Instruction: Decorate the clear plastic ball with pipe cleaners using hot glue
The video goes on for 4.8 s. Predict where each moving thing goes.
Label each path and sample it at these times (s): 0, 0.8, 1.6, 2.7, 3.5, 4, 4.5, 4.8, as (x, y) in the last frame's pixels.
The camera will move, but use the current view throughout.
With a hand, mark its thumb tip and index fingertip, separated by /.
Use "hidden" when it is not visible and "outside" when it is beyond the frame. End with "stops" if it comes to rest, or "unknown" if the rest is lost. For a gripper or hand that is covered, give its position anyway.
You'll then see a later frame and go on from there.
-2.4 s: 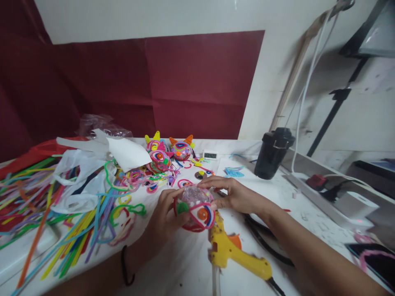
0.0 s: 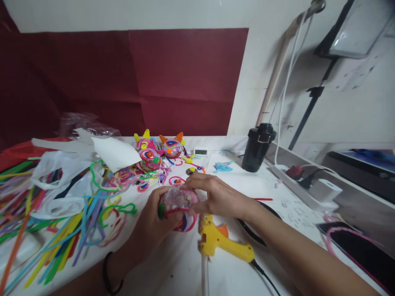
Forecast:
yellow hot glue gun: (219, 240) (219, 240) (214, 236) (228, 211) (223, 207) (224, 207) (225, 208) (222, 206)
left hand: (180, 209)/(173, 191) (180, 207)/(173, 189) (175, 204)/(172, 185) (177, 210)/(174, 186) (173, 204)/(175, 187) (174, 206)/(175, 188) (173, 205)/(175, 186) (173, 203)/(175, 186)
right hand: (187, 215)/(178, 192) (189, 203)/(186, 185) (223, 242)/(215, 237) (237, 217)/(220, 207) (230, 213)/(219, 208) (231, 213)/(217, 207) (231, 214)/(217, 208) (230, 213)/(214, 212)

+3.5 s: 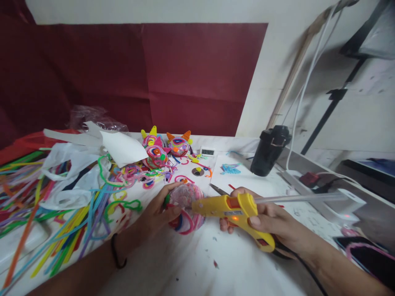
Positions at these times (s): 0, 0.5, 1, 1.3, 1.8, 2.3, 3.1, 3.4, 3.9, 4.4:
right hand: (249, 220)/(233, 213) (249, 220)/(230, 211) (249, 220)/(229, 212) (247, 219)/(227, 216) (244, 217)/(222, 210) (243, 215)/(223, 210) (248, 216)/(231, 215) (249, 219)/(233, 207) (253, 222)/(240, 205) (253, 228)/(243, 209)

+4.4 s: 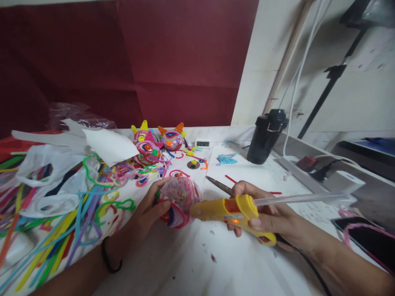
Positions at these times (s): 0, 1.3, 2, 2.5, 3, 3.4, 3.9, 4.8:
yellow hot glue gun: (239, 210) (238, 209) (241, 212) (240, 212) (238, 210) (238, 210) (240, 213) (245, 229)
right hand: (249, 224)/(238, 202) (246, 219)/(236, 196) (250, 225)/(240, 201) (249, 225)/(240, 201) (246, 223)/(238, 197) (244, 223)/(238, 197) (248, 226)/(241, 201) (263, 239)/(242, 210)

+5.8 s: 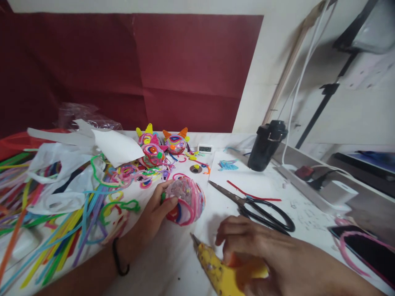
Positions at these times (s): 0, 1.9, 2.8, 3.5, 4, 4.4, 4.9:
left hand: (178, 195)/(177, 185) (179, 195)/(178, 182) (190, 212)/(174, 182) (190, 212)/(176, 183) (191, 220)/(176, 182) stops
right hand: (249, 283)/(233, 274) (191, 202)/(199, 181) (194, 203)/(201, 182) (194, 204)/(200, 183) (195, 201)/(201, 182) (195, 202)/(201, 183) (198, 206)/(202, 183)

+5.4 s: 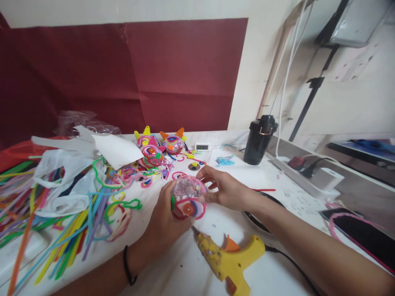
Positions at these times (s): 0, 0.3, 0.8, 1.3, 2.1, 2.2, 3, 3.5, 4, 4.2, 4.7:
left hand: (190, 213)/(177, 181) (191, 213)/(178, 182) (191, 212)/(177, 183) (192, 212)/(178, 181) (185, 192)/(184, 176) (188, 192)/(186, 178) (190, 193)/(190, 174) (188, 195)/(194, 178) (188, 192)/(194, 178) (188, 192)/(193, 177) (186, 189)/(192, 176)
right hand: (197, 199)/(198, 183) (198, 199)/(197, 184) (199, 200)/(198, 183) (199, 197)/(199, 182) (202, 193)/(200, 180) (203, 193)/(200, 179) (199, 194)/(198, 178) (199, 194)/(199, 178) (202, 195)/(200, 177) stops

